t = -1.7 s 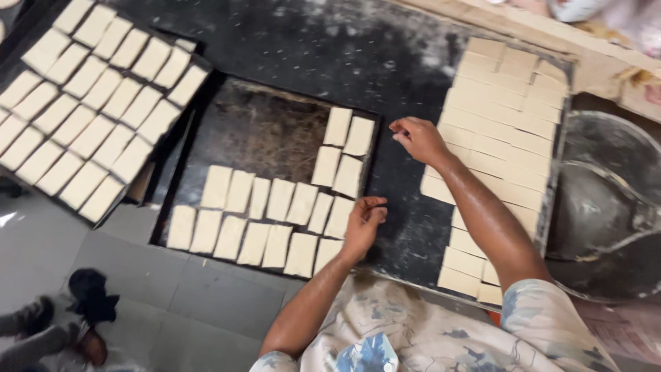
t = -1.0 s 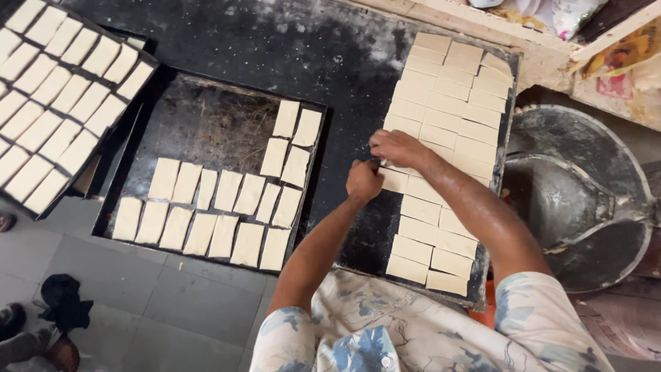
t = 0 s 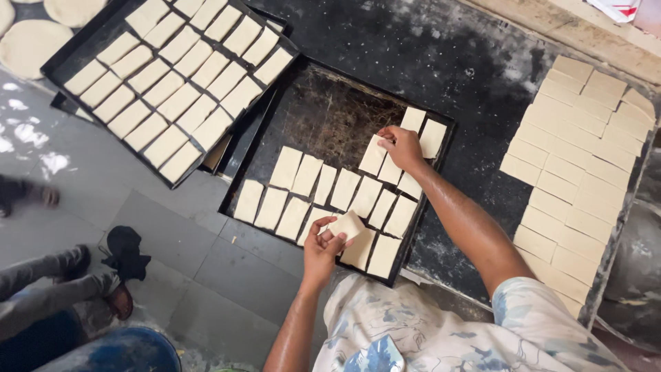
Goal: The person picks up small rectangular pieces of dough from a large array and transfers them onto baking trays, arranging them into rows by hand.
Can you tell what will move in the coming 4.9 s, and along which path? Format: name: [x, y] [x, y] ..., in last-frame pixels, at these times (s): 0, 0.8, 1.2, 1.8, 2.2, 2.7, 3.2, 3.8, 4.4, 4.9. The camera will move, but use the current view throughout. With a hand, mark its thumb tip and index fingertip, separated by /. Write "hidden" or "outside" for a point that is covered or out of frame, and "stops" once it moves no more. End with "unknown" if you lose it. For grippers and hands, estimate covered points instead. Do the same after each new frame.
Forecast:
rectangular dough piece: [346, 226] [394, 122] stops
rectangular dough piece: hidden hidden hidden [528, 172] [545, 176] [454, 138] [355, 152] [351, 157] stops
rectangular dough piece: [519, 169] [519, 169] [519, 169] [526, 187] [534, 194] [400, 235] [342, 230] [344, 148] [331, 147] [331, 147]
left hand: [343, 236]/[336, 219] [377, 206]/[374, 197] [398, 214]/[396, 206] [499, 184]/[485, 174] [506, 193]/[503, 186] [383, 235]/[378, 226] [337, 234]/[333, 224] [332, 176]/[326, 167] [370, 207]/[369, 197] [477, 166]/[477, 161]
right hand: [379, 142]/[381, 134] [396, 110]/[398, 101] [403, 107]/[403, 96] [510, 170]/[499, 162] [528, 176]/[527, 169] [447, 134]/[450, 121] [361, 139]/[365, 129] [350, 139]/[355, 122] [374, 142]/[376, 130] [531, 120]/[539, 114]

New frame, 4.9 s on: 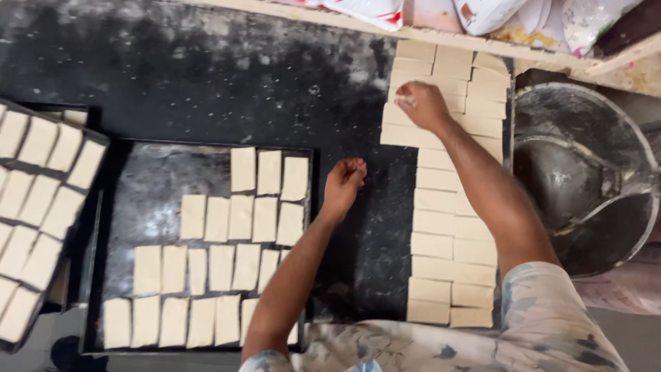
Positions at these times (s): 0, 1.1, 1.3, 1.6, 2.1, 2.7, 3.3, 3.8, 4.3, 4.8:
rectangular dough piece: hidden [330, 141] [245, 175] [174, 226] [171, 225] stops
rectangular dough piece: [400, 135] [322, 246] [280, 275] [235, 295] [174, 236] [139, 224] stops
rectangular dough piece: hidden hidden hidden hidden hidden hidden [422, 75] [411, 79] [346, 116] [238, 166]
rectangular dough piece: hidden hidden hidden hidden hidden hidden [407, 118] [409, 127] [355, 207] [262, 260]
left hand: [362, 169]/[361, 163] [314, 248]/[309, 248] [272, 280]/[264, 271] [231, 300]/[225, 288] [174, 248]/[168, 238] [218, 263]/[200, 249] [377, 167]/[369, 154] [401, 130]/[390, 127] [351, 208]/[344, 210] [263, 262]/[254, 249]
right hand: [396, 101]/[400, 93] [334, 124]/[337, 113] [255, 163]/[255, 154] [188, 202]/[187, 194] [177, 202]/[179, 197] [183, 198]/[175, 185] [403, 104]/[406, 98] [403, 84]/[409, 66] [345, 108]/[347, 98] [238, 149]/[241, 141]

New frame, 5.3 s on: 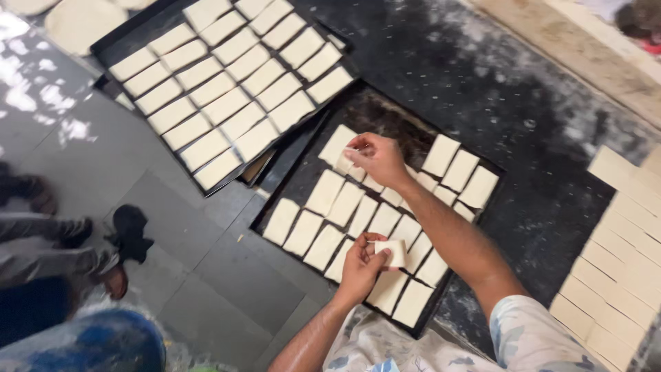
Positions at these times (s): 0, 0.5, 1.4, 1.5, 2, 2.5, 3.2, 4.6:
rectangular dough piece: [347, 160] [309, 180] [301, 179] stops
rectangular dough piece: [389, 253] [358, 255] [416, 143] [416, 142] [415, 148] stops
rectangular dough piece: hidden hidden hidden hidden hidden hidden [443, 138] [398, 142]
rectangular dough piece: [613, 168] [613, 168] [613, 168] [613, 168] [594, 182] [593, 186] [613, 185] [601, 197]
left hand: [385, 250]/[384, 238] [352, 252]/[351, 242] [398, 257]/[400, 247] [406, 259]/[407, 248] [456, 291]/[456, 283] [467, 294]/[466, 284] [415, 272]/[415, 266] [428, 288]/[428, 284]
right hand: [348, 152]/[351, 149] [320, 166]/[324, 156] [419, 134]/[422, 122] [422, 137]/[426, 125] [578, 171]/[590, 162] [576, 178]/[592, 160] [432, 130]/[434, 123] [570, 189]/[579, 175]

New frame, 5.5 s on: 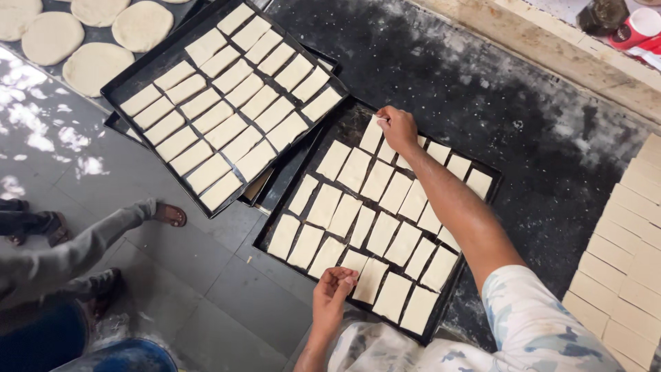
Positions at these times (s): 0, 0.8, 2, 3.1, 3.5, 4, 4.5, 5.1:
black baking tray: [380, 220] [380, 220] [380, 220] [380, 220] [379, 218] [400, 236] [375, 230] [217, 120]
rectangular dough piece: hidden hidden [602, 357] [195, 12] stops
left hand: [349, 278]/[350, 274] [443, 305]/[444, 301] [429, 289]/[429, 281] [269, 234]/[264, 252] [279, 233]/[268, 258] [295, 273]/[284, 301] [259, 252]/[248, 276] [126, 167]/[127, 194]
right hand: [380, 120]/[381, 113] [550, 323]/[562, 322] [567, 326]/[585, 316] [384, 119]/[391, 106] [443, 257]/[454, 254] [474, 280]/[481, 302] [447, 304]/[446, 304] [330, 188]/[330, 193]

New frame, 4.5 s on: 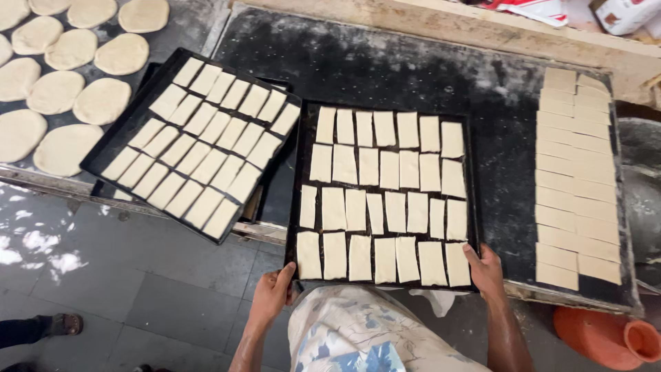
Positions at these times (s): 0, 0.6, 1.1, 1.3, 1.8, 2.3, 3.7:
black baking tray: [384, 196] [209, 157] [199, 137] [204, 136] [210, 128] [199, 125] [12, 104]
black baking tray: [194, 145] [194, 145] [194, 145] [194, 145] [127, 162] [225, 144] [90, 120]
left hand: [291, 263]/[289, 290] [132, 240]/[140, 267] [137, 219]/[147, 242] [143, 217]/[155, 241] [141, 183]/[130, 189] [132, 164]/[124, 171] outside
right hand: [464, 244]/[464, 246] [327, 188]/[328, 194] [307, 166]/[321, 175] [311, 164]/[323, 173] [325, 152]/[336, 160] [306, 158]/[318, 164] [197, 103]/[200, 118]

